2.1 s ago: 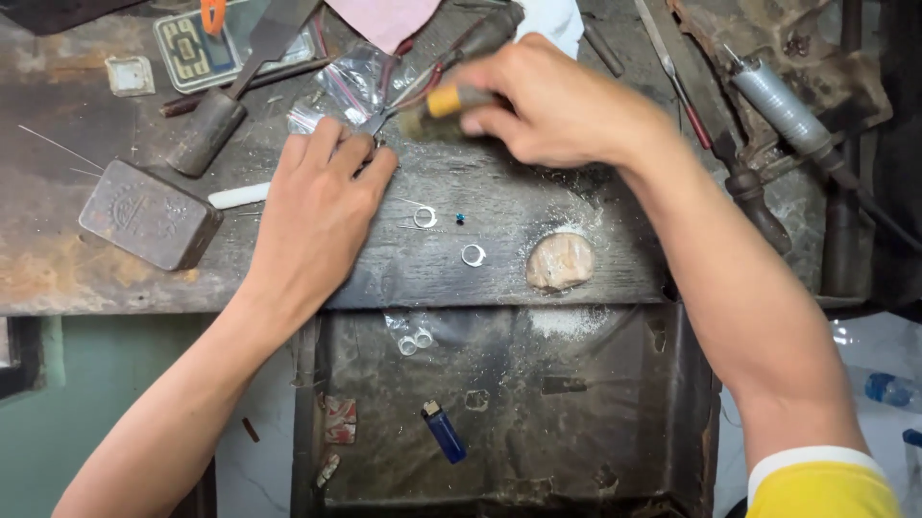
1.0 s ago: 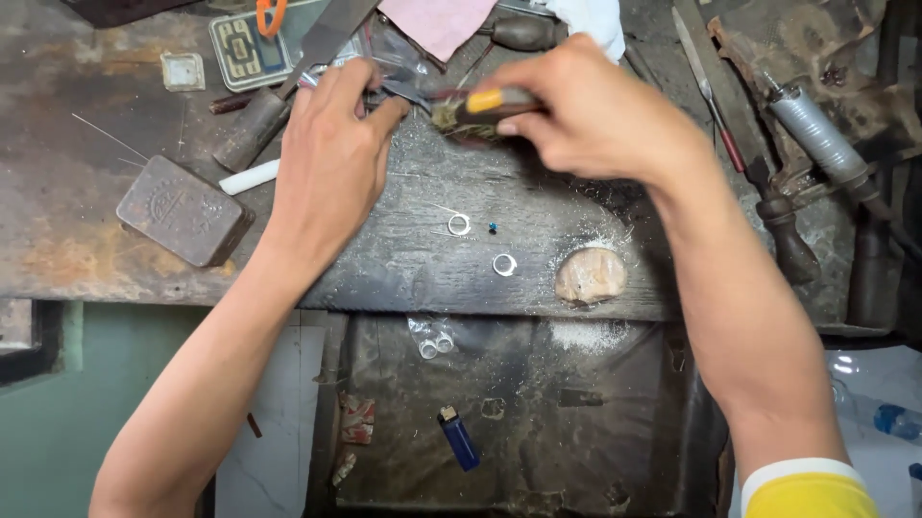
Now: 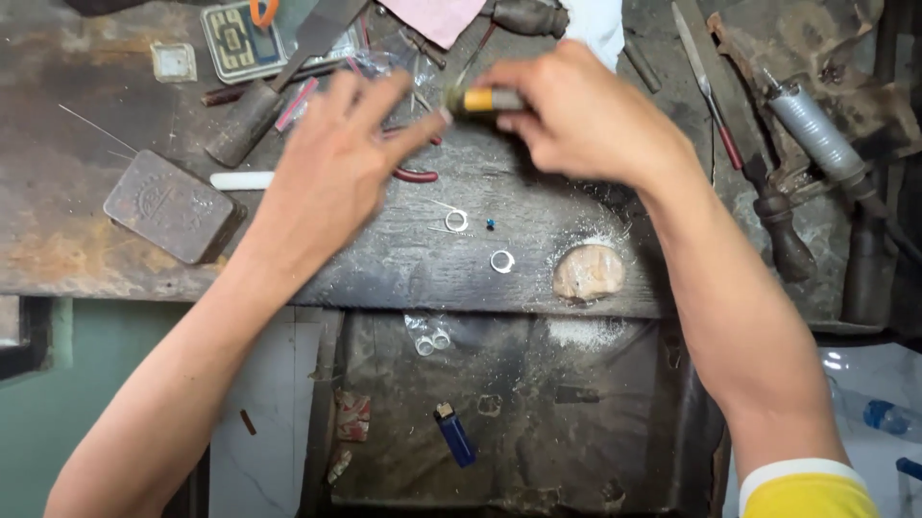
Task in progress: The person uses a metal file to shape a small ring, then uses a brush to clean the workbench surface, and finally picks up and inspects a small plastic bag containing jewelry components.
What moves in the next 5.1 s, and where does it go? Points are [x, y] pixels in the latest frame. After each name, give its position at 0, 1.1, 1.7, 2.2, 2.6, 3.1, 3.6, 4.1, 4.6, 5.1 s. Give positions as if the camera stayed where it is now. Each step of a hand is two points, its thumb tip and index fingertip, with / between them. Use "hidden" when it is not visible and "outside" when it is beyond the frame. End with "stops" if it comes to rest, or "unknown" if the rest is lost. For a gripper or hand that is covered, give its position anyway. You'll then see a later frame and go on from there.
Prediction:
yellow-handled paintbrush: [477, 101] [451, 165] [449, 133] [466, 159] [431, 244] [422, 266] [418, 298] [500, 163] [592, 148] [619, 177]
red-handled pliers: [406, 161] [336, 181] stops
silver ring: [455, 220] [391, 235] [392, 240] [415, 292] [431, 330] [450, 376] [461, 374] [482, 260] [438, 194] [404, 172]
silver ring: [501, 260] [501, 260] [501, 260] [501, 260] [501, 260] [501, 260] [501, 260] [501, 260] [450, 196] [429, 169]
left hand: [371, 134]/[429, 116] [371, 258]/[390, 233] [398, 269]/[430, 237] [339, 225]/[364, 189] [347, 233]/[362, 198] [449, 383]/[451, 375] [471, 387]/[469, 355] [496, 275]/[498, 236] [459, 205]/[452, 182] [450, 221]/[457, 161]
right hand: [511, 118]/[490, 101] [514, 169]/[444, 157] [505, 154]/[445, 131] [517, 163]/[460, 146] [489, 208]/[423, 229] [478, 236]/[406, 256] [483, 253]/[400, 285] [547, 179]/[501, 150] [622, 170]/[597, 131] [648, 187]/[625, 153]

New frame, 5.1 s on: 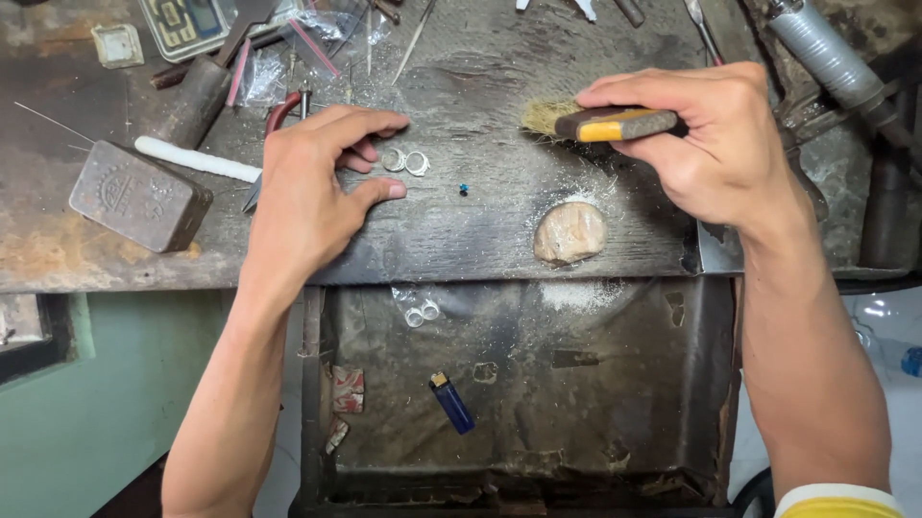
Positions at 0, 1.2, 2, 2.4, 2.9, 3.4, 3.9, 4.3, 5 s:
yellow-handled paintbrush: [586, 124] [452, 145] [444, 284] [508, 186] [553, 123] [625, 132] [596, 126] hidden hidden
left hand: [411, 188]/[409, 123] [464, 313]/[425, 256] [416, 321]/[401, 283] [519, 390]/[526, 297] [546, 268]/[495, 139] [563, 291]/[520, 135] [560, 288]/[512, 137] [545, 289]/[486, 138] [521, 314]/[472, 211]
right hand: [620, 132]/[590, 96] [519, 142]/[442, 147] [512, 251]/[426, 270] [576, 166]/[517, 157] [605, 154]/[556, 114] [662, 170]/[653, 128] [557, 160]/[552, 102] [543, 176]/[526, 117] [538, 270]/[474, 187]

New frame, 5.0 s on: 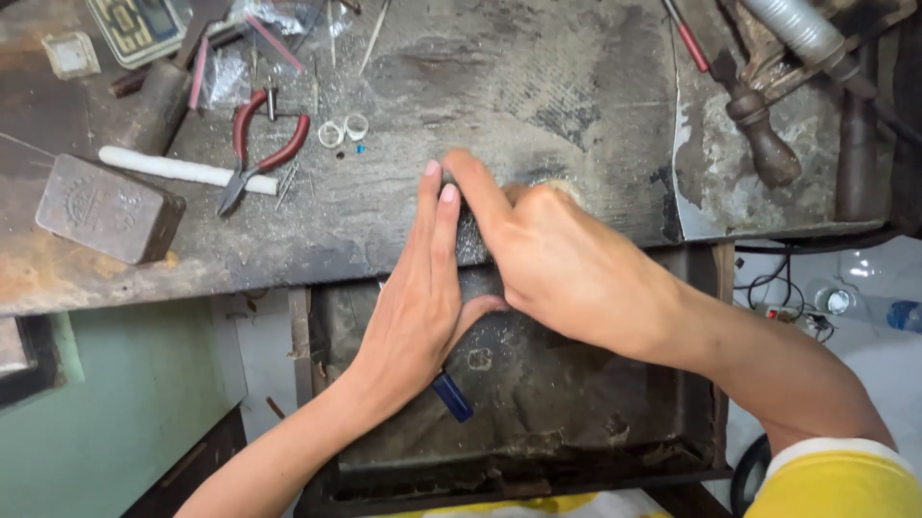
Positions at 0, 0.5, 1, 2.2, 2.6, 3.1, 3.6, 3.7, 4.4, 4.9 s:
yellow-handled paintbrush: hidden [468, 180] [493, 224] [478, 287] [474, 217] [460, 151] [477, 276] [460, 188] [537, 305] [561, 229]
left hand: [510, 295]/[450, 193] [499, 297]/[449, 218] [480, 302]/[422, 214] [483, 344]/[477, 300] [456, 336]/[485, 310] [496, 329]/[450, 250] [458, 298]/[368, 206] [480, 307]/[414, 237] [488, 326]/[451, 229] [518, 284]/[493, 193]
right hand: [521, 248]/[450, 169] [541, 283]/[455, 201] [560, 302]/[477, 225] [541, 286]/[456, 256] [528, 193]/[459, 209] [515, 159]/[440, 174] [533, 248]/[461, 261] [513, 166]/[441, 181] [611, 280]/[538, 301] [616, 223]/[543, 230]

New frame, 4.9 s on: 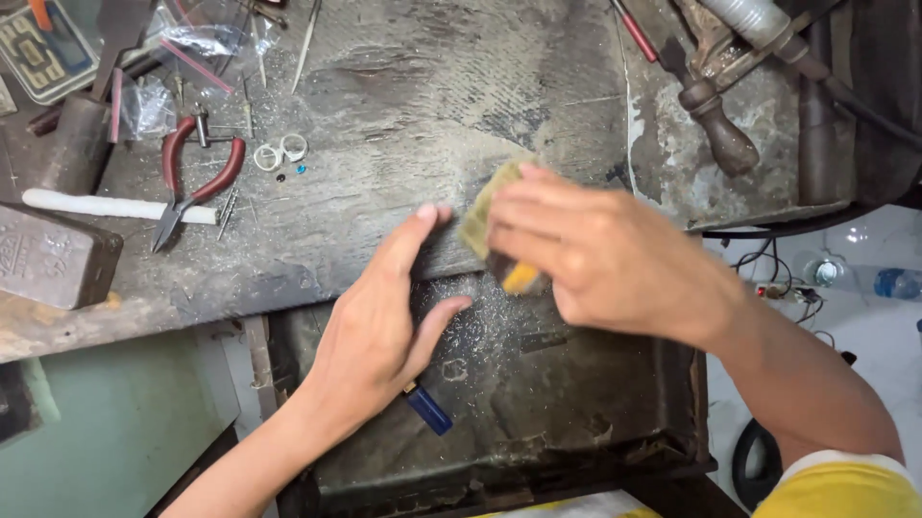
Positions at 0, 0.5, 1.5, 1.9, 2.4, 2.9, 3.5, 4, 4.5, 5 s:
yellow-handled paintbrush: [504, 242] [579, 220] [620, 212] [564, 276] [608, 241] [611, 282] [609, 191] [424, 155] [393, 115] [399, 234]
left hand: [468, 300]/[427, 212] [521, 268]/[489, 151] [480, 311]/[459, 226] [487, 302]/[478, 262] [492, 317]/[486, 233] [474, 306]/[462, 241] [498, 317]/[458, 216] [424, 282]/[357, 212] [421, 321]/[396, 275] [445, 339]/[442, 317]
right hand: [561, 232]/[485, 245] [633, 243]/[562, 220] [649, 238]/[615, 208] [600, 299]/[566, 282] [645, 252]/[614, 224] [675, 260]/[604, 263] [644, 215]/[634, 178] [415, 219]/[386, 157] [431, 192]/[372, 165] [470, 235]/[411, 215]

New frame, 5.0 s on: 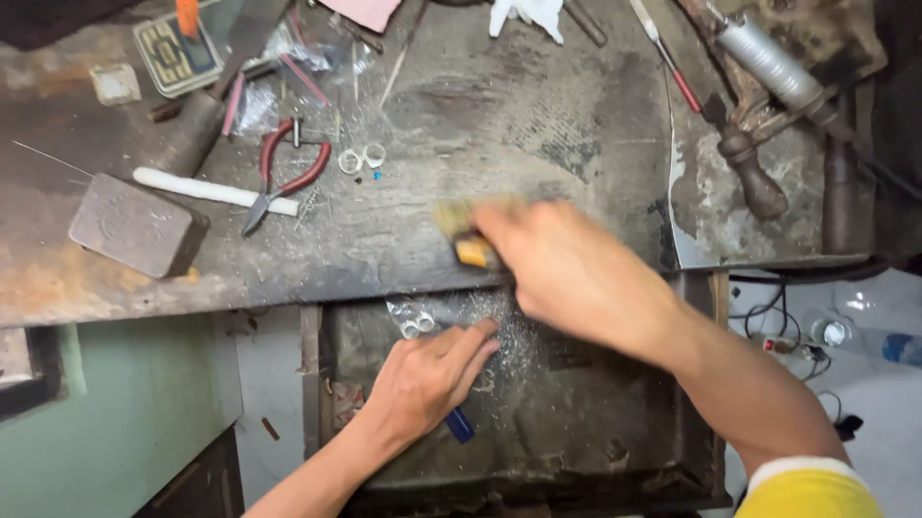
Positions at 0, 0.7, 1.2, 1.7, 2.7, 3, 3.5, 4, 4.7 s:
yellow-handled paintbrush: [470, 237] [448, 229] [482, 280] [650, 262] [492, 211] [478, 226] [436, 180] [429, 230] [407, 331]
left hand: [492, 342]/[492, 320] [501, 362]/[523, 335] [481, 378]/[543, 360] [518, 370]/[534, 352] [474, 328]/[446, 289] [456, 329]/[424, 287] [492, 354]/[490, 320] [463, 354]/[507, 334] [463, 367]/[506, 346]
right hand: [534, 246]/[483, 222] [506, 219]/[451, 222] [535, 281]/[488, 284] [668, 303]/[637, 271] [487, 240]/[459, 185] [488, 245]/[451, 212] [506, 225]/[455, 189] [470, 222]/[428, 219] [449, 332]/[421, 321]

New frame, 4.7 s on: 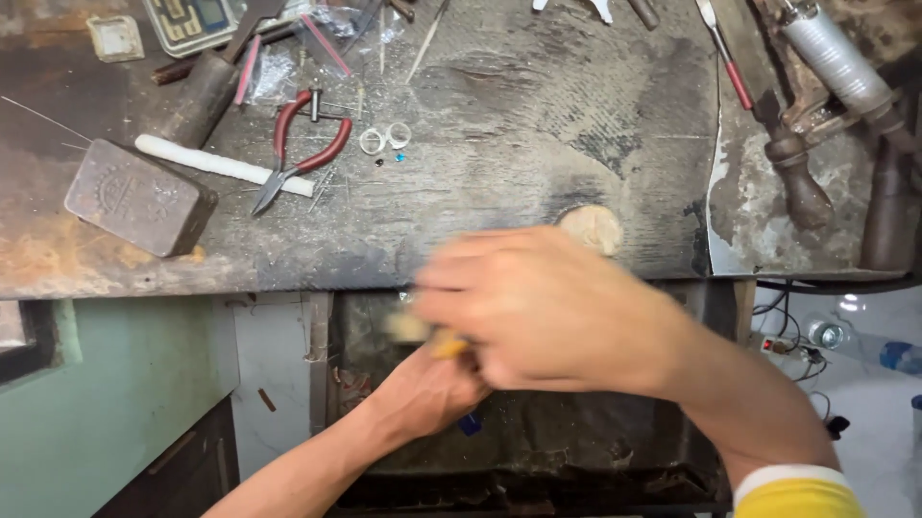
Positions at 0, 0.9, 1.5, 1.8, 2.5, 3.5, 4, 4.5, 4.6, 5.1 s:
yellow-handled paintbrush: [432, 334] [532, 316] [590, 322] [579, 331] [677, 131] [640, 127] stops
silver ring: [372, 141] [372, 141] [372, 141] [372, 141] [372, 141] hidden hidden [478, 171] [486, 180] [473, 183]
silver ring: [398, 134] [398, 134] [398, 134] [398, 134] [398, 134] [427, 145] [443, 151] [493, 172] [494, 178] [492, 186]
left hand: [478, 364]/[525, 347] [492, 362]/[514, 360] [537, 355]/[551, 324] [498, 316]/[547, 296] [522, 373]/[504, 367] [363, 144]/[419, 110] [460, 163]/[447, 139] [471, 181]/[499, 142] [461, 189]/[501, 148] [462, 205]/[491, 152]
right hand: [477, 338]/[449, 326] [545, 321]/[520, 312] [590, 356]/[610, 348] [583, 357]/[605, 354] [692, 148]/[699, 107] [649, 160]/[661, 208] [646, 165]/[660, 210] stops

